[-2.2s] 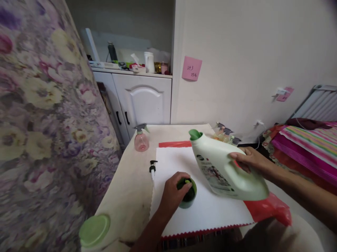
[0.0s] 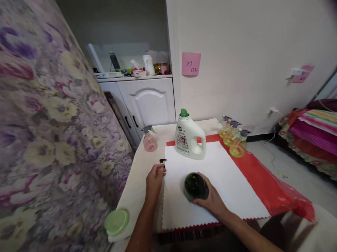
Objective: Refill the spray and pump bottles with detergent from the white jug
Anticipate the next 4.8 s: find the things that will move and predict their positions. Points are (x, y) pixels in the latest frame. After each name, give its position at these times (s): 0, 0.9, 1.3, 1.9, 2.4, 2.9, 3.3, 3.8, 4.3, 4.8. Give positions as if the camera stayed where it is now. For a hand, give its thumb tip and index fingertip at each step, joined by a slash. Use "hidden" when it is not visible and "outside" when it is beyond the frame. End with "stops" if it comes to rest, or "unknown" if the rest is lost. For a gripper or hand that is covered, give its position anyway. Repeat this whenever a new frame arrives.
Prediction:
dark green bottle: (195, 187) (198, 186) (198, 186) (201, 185) (201, 186) (204, 185) (218, 197) (213, 197) (216, 201) (222, 204)
black pump head with tube: (162, 165) (162, 157) (176, 158) (196, 175) (195, 173) (192, 165) (200, 167) (195, 168) (196, 170) (199, 172)
left hand: (164, 168)/(166, 167) (168, 161)/(167, 163) (187, 161)/(182, 159) (201, 180)/(197, 168) (200, 179)/(196, 172) (197, 170)/(194, 164) (203, 172)/(200, 167) (201, 175)/(197, 170) (201, 178)/(197, 174) (204, 177)/(202, 170)
right hand: (194, 201)/(199, 174) (196, 200)/(200, 173) (196, 200)/(200, 173) (197, 199)/(201, 172) (197, 200)/(200, 172) (202, 200)/(204, 169) (222, 206)/(215, 175) (215, 209)/(212, 177) (219, 211)/(213, 179) (232, 200)/(216, 186)

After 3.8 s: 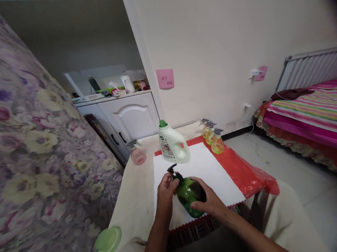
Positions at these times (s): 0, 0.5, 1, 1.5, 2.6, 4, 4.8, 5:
dark green bottle: (191, 197) (193, 199) (197, 200) (193, 201) (196, 201) stops
left hand: (179, 178)/(177, 175) (180, 181)/(178, 179) (182, 181)/(183, 174) (180, 181)/(178, 181) (181, 181)/(183, 175) (180, 181)/(180, 179) (184, 182)/(181, 179) (184, 183)/(183, 177)
right hand: (192, 206)/(191, 179) (195, 207)/(191, 181) (204, 195)/(193, 186) (199, 203)/(191, 185) (203, 194)/(191, 187) (201, 196)/(191, 183) (200, 203)/(194, 182) (202, 201)/(194, 183)

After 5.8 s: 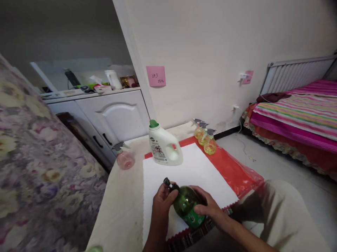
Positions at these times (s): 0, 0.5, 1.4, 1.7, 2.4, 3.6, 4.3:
dark green bottle: (190, 206) (190, 207) (190, 207) (190, 208) (191, 201) (220, 153) (220, 153)
black pump head with tube: (171, 185) (171, 184) (173, 182) (172, 182) (182, 188) (221, 141) (220, 141)
left hand: (177, 190)/(175, 184) (176, 190)/(176, 182) (178, 188)/(178, 184) (179, 189)/(179, 186) (185, 194)/(183, 186) (182, 194)/(183, 192) (183, 196)/(184, 193)
right hand: (197, 210)/(188, 189) (198, 204)/(186, 191) (198, 208)/(187, 189) (199, 208)/(186, 191) (188, 224)/(189, 184) (217, 158)/(222, 147) (217, 158)/(221, 145)

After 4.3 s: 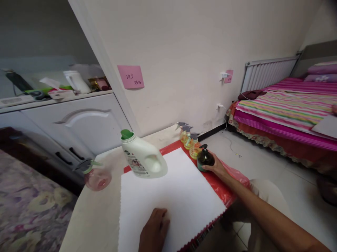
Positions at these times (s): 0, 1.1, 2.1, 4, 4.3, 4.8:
clear pink bottle: (98, 178) (98, 178) (98, 178) (125, 209) (165, 216) (169, 222)
grey and green spray head: (85, 166) (85, 166) (85, 166) (93, 198) (139, 195) (142, 193)
left hand: (166, 219)/(169, 214) (166, 219)/(169, 214) (164, 227)/(160, 206) (121, 203)/(114, 201) (160, 212)/(155, 204) (152, 212)/(157, 202)
right hand: (203, 166)/(207, 151) (205, 167)/(208, 151) (191, 216)/(185, 198) (177, 229)/(173, 211) (178, 239)/(176, 198) (173, 245)/(167, 205)

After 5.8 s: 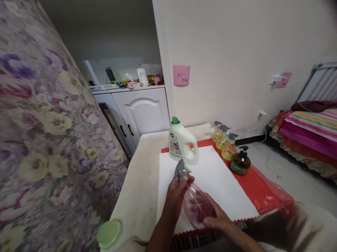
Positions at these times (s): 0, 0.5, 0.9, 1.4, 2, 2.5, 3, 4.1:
clear pink bottle: (199, 206) (199, 205) (197, 203) (198, 203) (199, 203) (199, 199) (195, 201) (204, 198)
grey and green spray head: (181, 170) (182, 170) (179, 171) (181, 170) (181, 170) (178, 170) (175, 170) (144, 167)
left hand: (184, 178)/(188, 174) (183, 177)/(187, 173) (184, 178)/(184, 175) (183, 176)/(185, 171) (181, 175)/(185, 169) (180, 174)/(181, 169) (176, 173)/(179, 169) (149, 169)/(149, 161)
right hand: (207, 225)/(197, 192) (207, 224)/(198, 191) (203, 225)/(199, 190) (203, 224)/(199, 190) (201, 223)/(200, 190) (206, 212)/(201, 189) (206, 211)/(198, 194) (214, 210)/(207, 192)

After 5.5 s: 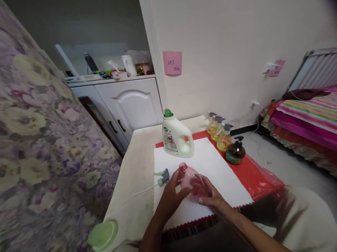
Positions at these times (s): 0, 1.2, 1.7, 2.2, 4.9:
white detergent jug: (176, 137) (176, 137) (174, 140) (200, 132) (218, 167)
left hand: (188, 185)/(183, 168) (193, 190)/(188, 169) (193, 193)/(188, 169) (191, 188)/(187, 167) (177, 162)/(180, 161)
right hand: (201, 202)/(197, 176) (188, 141)/(189, 137) (177, 137)/(182, 139) (207, 131)/(213, 135) (238, 172)/(232, 182)

